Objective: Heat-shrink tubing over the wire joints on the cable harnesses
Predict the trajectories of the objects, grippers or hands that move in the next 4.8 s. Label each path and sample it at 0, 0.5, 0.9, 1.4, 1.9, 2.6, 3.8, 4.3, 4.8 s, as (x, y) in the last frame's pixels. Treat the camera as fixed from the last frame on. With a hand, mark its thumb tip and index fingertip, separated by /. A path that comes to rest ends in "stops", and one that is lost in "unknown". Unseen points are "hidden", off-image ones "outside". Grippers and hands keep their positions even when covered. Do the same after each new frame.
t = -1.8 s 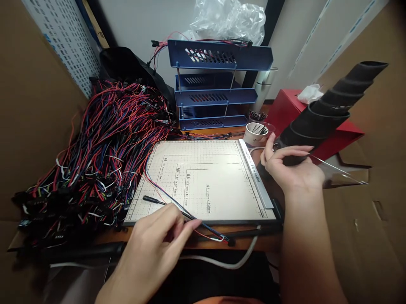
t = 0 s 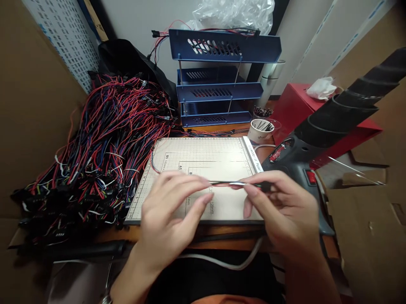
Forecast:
multicolored cable harness with black connectors: (206, 183) (195, 177) (87, 114) hidden hidden hidden hidden hidden hidden
multicolored cable harness with black connectors: hidden hidden hidden hidden hidden hidden (216, 118) (191, 92) (205, 86)
left hand: (203, 194)/(208, 194) (211, 153)/(216, 144) (94, 116)/(103, 119) (143, 121)/(130, 114) (217, 131)/(214, 127) (218, 129)/(215, 129) (219, 120)/(215, 119) (195, 86)/(191, 83) (209, 86)/(212, 84)
right hand: (243, 184)/(242, 186) (196, 233)/(193, 227) (192, 221)/(197, 197) (206, 194)/(205, 194) (221, 184)/(222, 196) (220, 183)/(221, 196) stops

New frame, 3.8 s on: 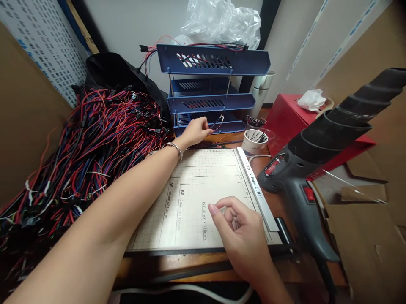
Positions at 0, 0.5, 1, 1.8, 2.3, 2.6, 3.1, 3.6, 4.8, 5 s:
multicolored cable harness with black connectors: (209, 129) (182, 106) (195, 99) (212, 121) (202, 134) (207, 134) (209, 130) (209, 118) (194, 197) (193, 200)
left hand: (213, 131)/(208, 130) (186, 100)/(182, 96) (200, 100)/(203, 98) (211, 125)/(212, 126) (183, 140)/(189, 134) (191, 140)/(188, 138) (196, 138)/(190, 127) (192, 115)/(189, 124) (191, 203)/(203, 211) (191, 191)/(192, 195)

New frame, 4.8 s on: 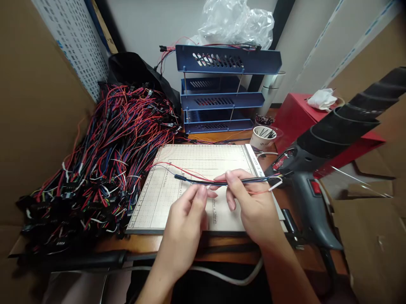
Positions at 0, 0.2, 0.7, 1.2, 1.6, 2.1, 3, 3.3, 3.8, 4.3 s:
multicolored cable harness with black connectors: (208, 182) (207, 184) (192, 186) (203, 184) (201, 202) (193, 201) (195, 205) stops
left hand: (206, 186)/(215, 197) (207, 175)/(206, 181) (191, 181)/(189, 184) (209, 189)/(215, 209) (210, 202)/(215, 203) (216, 196)/(220, 185) (219, 194)/(221, 199) (219, 193)/(223, 198) (218, 193)/(220, 199) (215, 193)/(218, 198)
right hand: (225, 172)/(212, 184) (219, 178)/(209, 183) (241, 180)/(238, 182) (271, 181)/(269, 181) (246, 183)/(241, 182) (237, 190)/(233, 187) (226, 195)/(225, 196) stops

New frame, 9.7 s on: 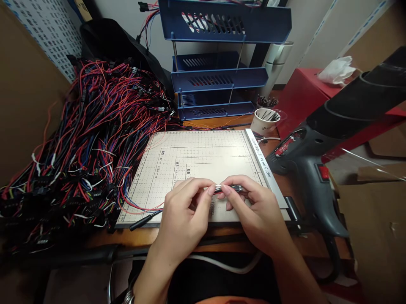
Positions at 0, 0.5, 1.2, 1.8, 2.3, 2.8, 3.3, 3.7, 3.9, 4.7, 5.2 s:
multicolored cable harness with black connectors: (188, 201) (187, 201) (187, 203) (189, 208) stops
left hand: (211, 187)/(217, 193) (208, 191)/(218, 190) (210, 192)/(217, 192) (217, 197)/(222, 199) (221, 197)/(225, 200) (211, 197)/(216, 198) (210, 199)/(216, 200) (208, 198)/(217, 197) (209, 199)/(219, 198) stops
right hand: (223, 187)/(219, 190) (222, 189)/(216, 190) (224, 190)/(218, 192) (226, 192)/(219, 196) (229, 191)/(221, 194) (225, 195)/(222, 197) stops

